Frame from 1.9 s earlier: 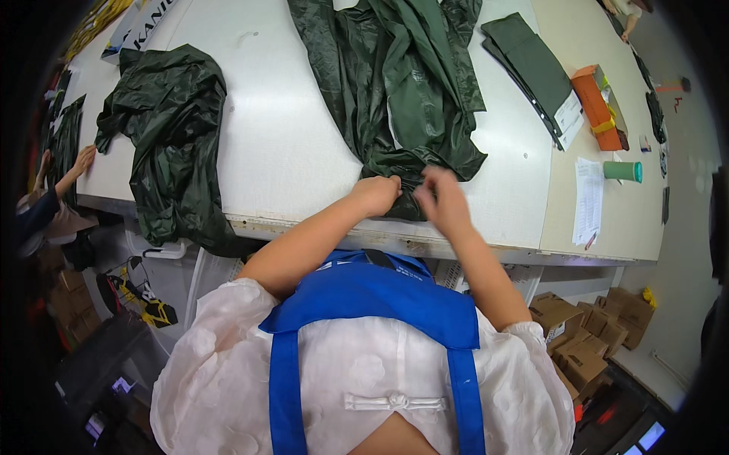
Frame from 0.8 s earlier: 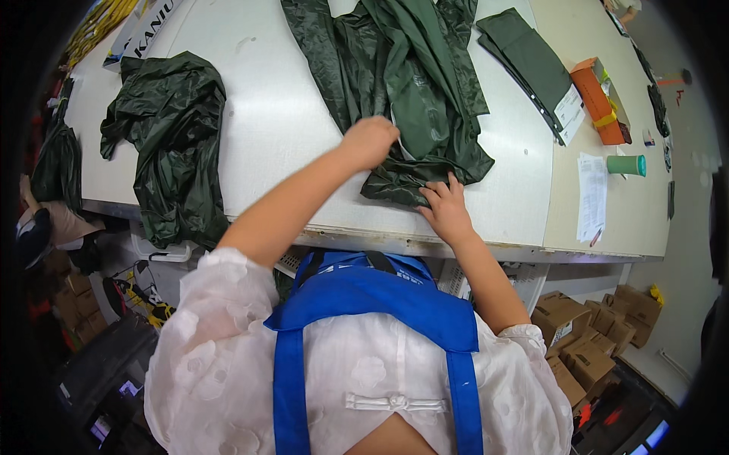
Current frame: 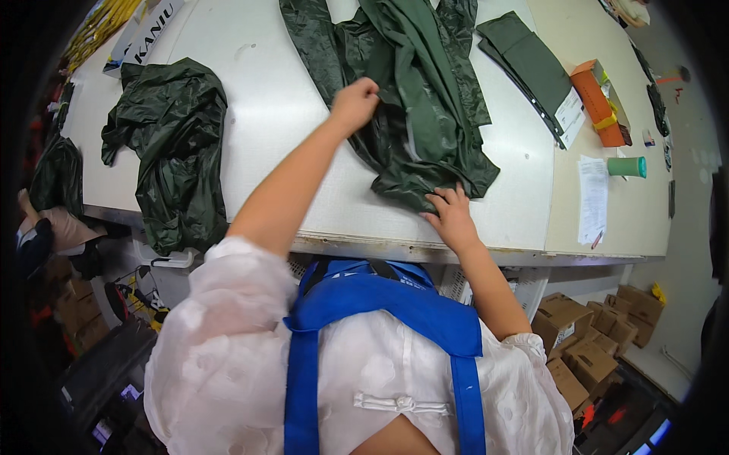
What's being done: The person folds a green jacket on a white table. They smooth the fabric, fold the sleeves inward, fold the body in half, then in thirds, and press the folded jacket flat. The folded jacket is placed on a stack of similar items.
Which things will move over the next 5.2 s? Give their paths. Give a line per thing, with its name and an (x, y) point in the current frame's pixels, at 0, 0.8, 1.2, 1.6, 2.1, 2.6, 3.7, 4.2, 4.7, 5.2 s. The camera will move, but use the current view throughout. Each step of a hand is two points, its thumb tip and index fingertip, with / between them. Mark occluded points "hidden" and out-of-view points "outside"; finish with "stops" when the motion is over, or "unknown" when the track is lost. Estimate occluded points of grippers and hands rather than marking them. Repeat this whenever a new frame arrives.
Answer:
dark green rain jacket: (410, 74) (392, 73) (398, 72) (398, 71) (394, 69) (389, 82) (390, 92) (388, 89) (382, 74) (366, 89)
left hand: (373, 96)/(374, 92) (406, 200)/(414, 182) (414, 183)/(414, 165) (403, 166)/(403, 163) (399, 171)/(406, 160) (376, 187)/(376, 180) (441, 220)/(437, 217) (421, 201)/(415, 200) (410, 213)/(406, 211) (367, 208)/(363, 204)
right hand: (425, 215)/(429, 196) (437, 195)/(443, 180) (456, 187)/(464, 179) (463, 182)/(469, 178) (458, 194)/(465, 188) (445, 196)/(451, 197) (455, 224)/(459, 214) (454, 222)/(458, 221) (422, 222)/(428, 220) (407, 235)/(414, 232)

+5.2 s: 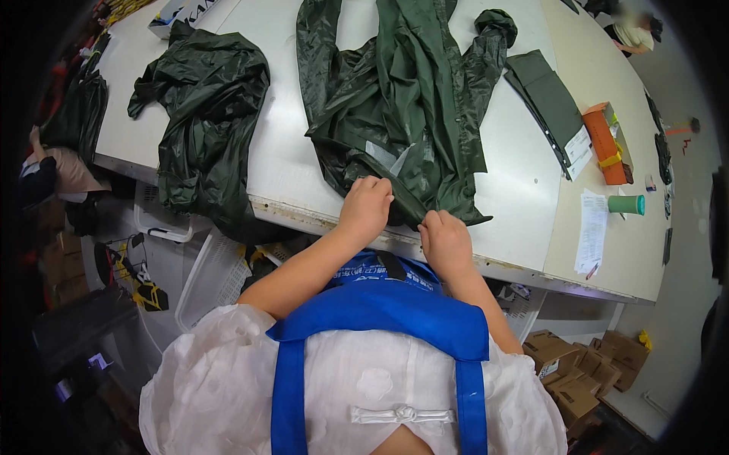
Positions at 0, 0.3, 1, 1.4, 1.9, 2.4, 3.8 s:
dark green rain jacket: (408, 91) (407, 95) (415, 95) (419, 86) (422, 97) (426, 92) (440, 110)
left hand: (389, 198)/(386, 194) (399, 207)/(400, 200) (413, 204)/(418, 194) (429, 199)/(430, 191) (438, 179)/(435, 175) (437, 177)/(439, 168) (424, 153)/(427, 156)
right hand: (422, 229)/(429, 227) (409, 216)/(416, 211) (418, 212)/(426, 200) (432, 209)/(444, 195) (448, 204)/(455, 202) (443, 204)/(451, 203) (444, 183)/(446, 171)

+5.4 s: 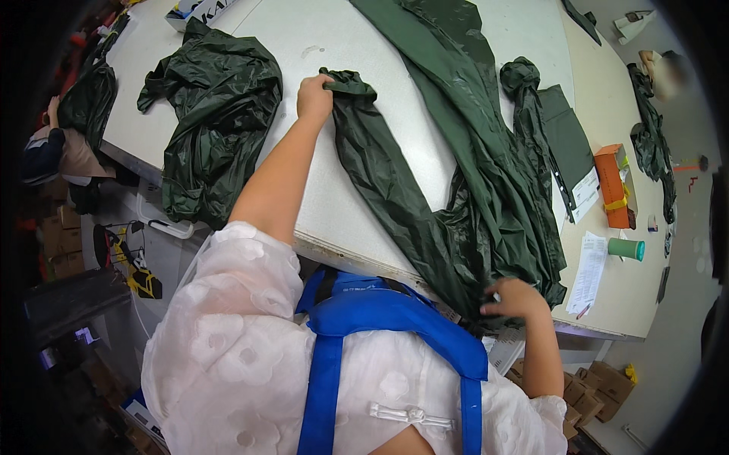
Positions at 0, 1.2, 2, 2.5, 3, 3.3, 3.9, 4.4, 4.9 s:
dark green rain jacket: (484, 176) (524, 198) (529, 212) (541, 198) (501, 177) (496, 176) (501, 181) (500, 185) (502, 187)
pink-handled thread snips: (583, 311) (583, 311) (584, 314) (576, 239) (513, 257) (465, 241) (472, 240) (497, 254) (506, 258)
left hand: (337, 91)/(333, 76) (428, 219)/(437, 203) (465, 195)/(467, 187) (490, 198)/(487, 198) (442, 189)/(434, 192) (425, 189)/(427, 189) (434, 196)/(428, 199) (426, 187)/(433, 200) (429, 197)/(439, 204)
right hand: (487, 303)/(486, 285) (518, 209)/(502, 200) (577, 320)/(579, 324) (532, 234)/(541, 213) (478, 231)/(494, 202) (458, 237)/(482, 215) (457, 233)/(476, 221) (465, 232)/(481, 215) (468, 228)/(465, 225)

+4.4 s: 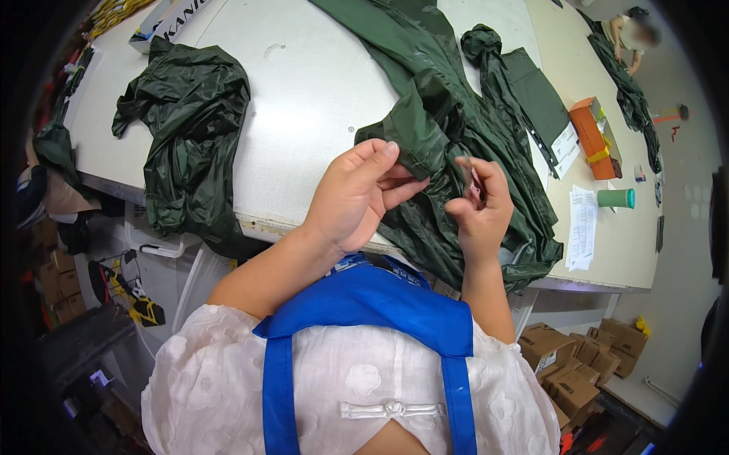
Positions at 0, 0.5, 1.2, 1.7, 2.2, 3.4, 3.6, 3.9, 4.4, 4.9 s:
pink-handled thread snips: (474, 184) (480, 176) (456, 187) (448, 193) (429, 215) (449, 201) (445, 199) (461, 152) (441, 155) (400, 178)
left hand: (396, 145)/(404, 156) (400, 153)/(412, 160) (391, 152)/(401, 164) (394, 156)/(406, 167) (406, 166)/(405, 175) (380, 147)/(394, 155) (378, 147)/(393, 155) (374, 170)/(390, 150) (380, 226)/(394, 216) (283, 176)/(297, 137)
right hand: (443, 186)/(458, 168) (445, 178)/(441, 177) (448, 201)/(463, 171) (439, 204)/(454, 176) (438, 190)/(445, 178) (435, 211)/(457, 187) (443, 208)/(462, 188) (461, 166)/(453, 172) (425, 168)/(433, 159) (389, 177)/(407, 174)

